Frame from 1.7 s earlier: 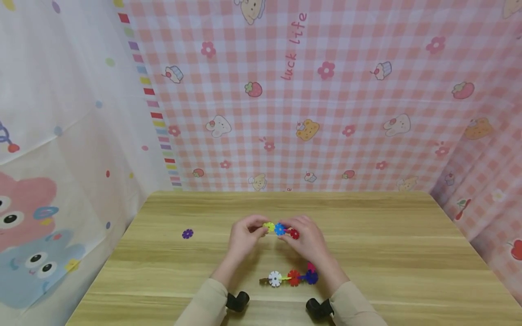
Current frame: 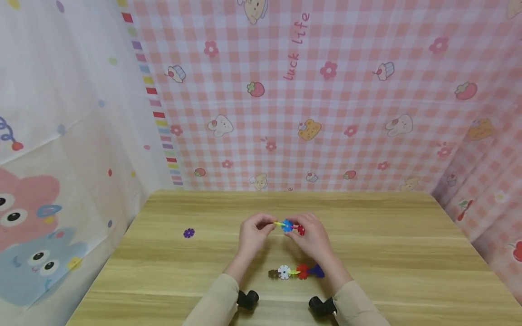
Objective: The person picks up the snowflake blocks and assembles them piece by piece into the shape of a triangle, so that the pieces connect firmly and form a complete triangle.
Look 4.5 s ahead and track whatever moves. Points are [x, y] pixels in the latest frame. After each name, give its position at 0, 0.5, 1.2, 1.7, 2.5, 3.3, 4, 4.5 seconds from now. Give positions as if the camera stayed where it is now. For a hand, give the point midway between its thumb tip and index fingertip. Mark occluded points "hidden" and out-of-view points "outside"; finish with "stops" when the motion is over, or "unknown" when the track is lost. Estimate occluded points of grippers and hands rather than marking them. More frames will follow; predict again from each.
purple snowflake block: [188, 233] [188, 233] [188, 233] [188, 233] [189, 233] [189, 235] [229, 229] [268, 226]
left hand: [274, 220] [274, 223] [218, 218] [193, 220] [192, 228] [193, 231] [231, 226] [266, 222]

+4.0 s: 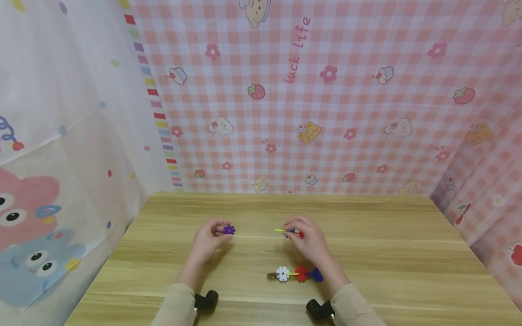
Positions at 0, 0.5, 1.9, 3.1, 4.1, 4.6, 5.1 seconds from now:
yellow snowflake block: [280, 230] [280, 231] [288, 228] [305, 221] [302, 218] stops
purple snowflake block: [229, 230] [268, 228] [279, 225] [298, 217] stops
multicolored snowflake block assembly: [305, 261] [305, 261] [307, 260] [315, 257] [303, 252] [298, 250] [298, 250]
left hand: [231, 227] [266, 224] [272, 224] [282, 252] [283, 221] [285, 219] [290, 222]
right hand: [281, 228] [282, 228] [287, 226] [304, 219] [299, 211] [296, 211] [294, 211]

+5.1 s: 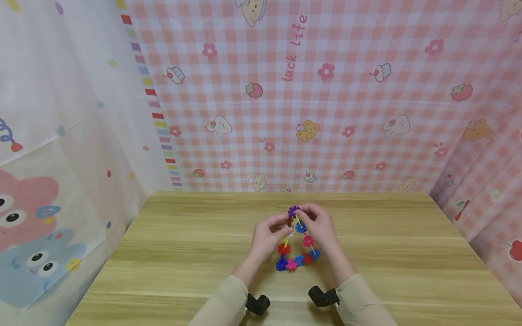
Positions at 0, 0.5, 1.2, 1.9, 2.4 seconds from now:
right hand: [293, 209] [291, 211] [292, 213] [299, 220] [298, 244]

